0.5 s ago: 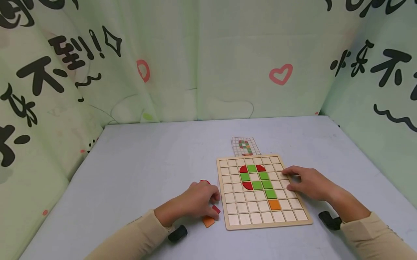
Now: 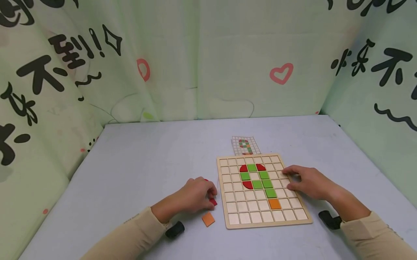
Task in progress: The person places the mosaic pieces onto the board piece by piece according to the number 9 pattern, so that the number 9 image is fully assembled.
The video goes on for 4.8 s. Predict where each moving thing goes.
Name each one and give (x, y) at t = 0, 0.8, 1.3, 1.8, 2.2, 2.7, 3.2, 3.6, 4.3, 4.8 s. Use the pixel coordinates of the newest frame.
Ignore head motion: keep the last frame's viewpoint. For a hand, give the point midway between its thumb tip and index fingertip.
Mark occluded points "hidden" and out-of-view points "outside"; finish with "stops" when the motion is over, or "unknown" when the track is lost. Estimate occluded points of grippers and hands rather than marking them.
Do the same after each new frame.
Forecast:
red quarter-circle tile: (213, 201) (212, 198) (213, 198) (213, 197) (213, 198) (214, 197) (215, 196) (215, 195) (230, 195) (244, 200)
left hand: (220, 201) (219, 197) (220, 197) (219, 195) (218, 196) (222, 195) (222, 195) (222, 194) (236, 194) (250, 199)

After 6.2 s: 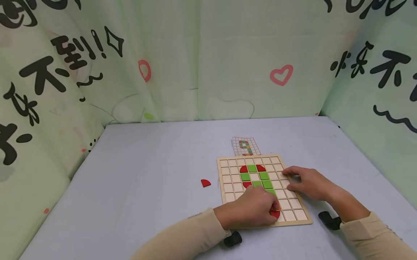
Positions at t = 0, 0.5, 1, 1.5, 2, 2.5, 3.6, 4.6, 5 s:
left hand: (279, 213) (280, 215) (282, 215) (281, 214) (280, 213) (283, 215) (281, 216) (267, 208) (247, 204)

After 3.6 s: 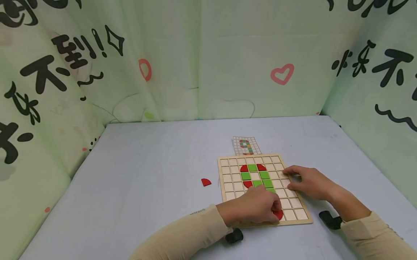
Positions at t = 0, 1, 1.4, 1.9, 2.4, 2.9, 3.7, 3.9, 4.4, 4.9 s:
orange square tile: hidden hidden (209, 219) (209, 219) (209, 219) (210, 217) (211, 211) (213, 210) (223, 209) (238, 211)
left hand: (282, 216) (268, 207) (248, 203) (228, 203) (218, 210) (216, 214) (216, 209) (219, 208) (228, 208) (243, 210)

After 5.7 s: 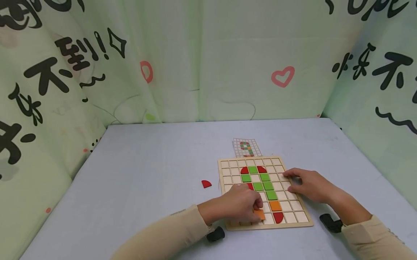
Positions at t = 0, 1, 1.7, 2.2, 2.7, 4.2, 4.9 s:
orange square tile: (259, 214) (268, 218) stops
left hand: (264, 213) (273, 218) (273, 220) (271, 218) (267, 210) (217, 183) (214, 184)

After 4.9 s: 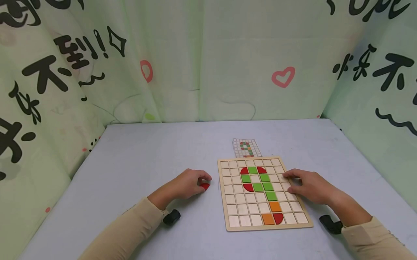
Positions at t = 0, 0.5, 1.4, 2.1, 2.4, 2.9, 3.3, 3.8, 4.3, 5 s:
red quarter-circle tile: (205, 186) (209, 188) (207, 188) (207, 189) (207, 189) (214, 189) (226, 191) (240, 198) (247, 206) (252, 217)
left hand: (214, 184) (216, 185) (215, 188) (215, 188) (214, 188) (221, 187) (233, 191) (247, 197) (254, 204) (258, 215)

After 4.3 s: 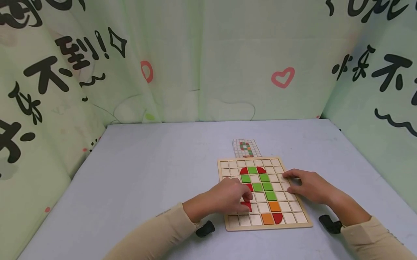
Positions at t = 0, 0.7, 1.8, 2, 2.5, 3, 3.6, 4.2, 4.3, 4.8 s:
red quarter-circle tile: (247, 206) (252, 217) (256, 218) stops
left hand: (254, 204) (258, 215) stops

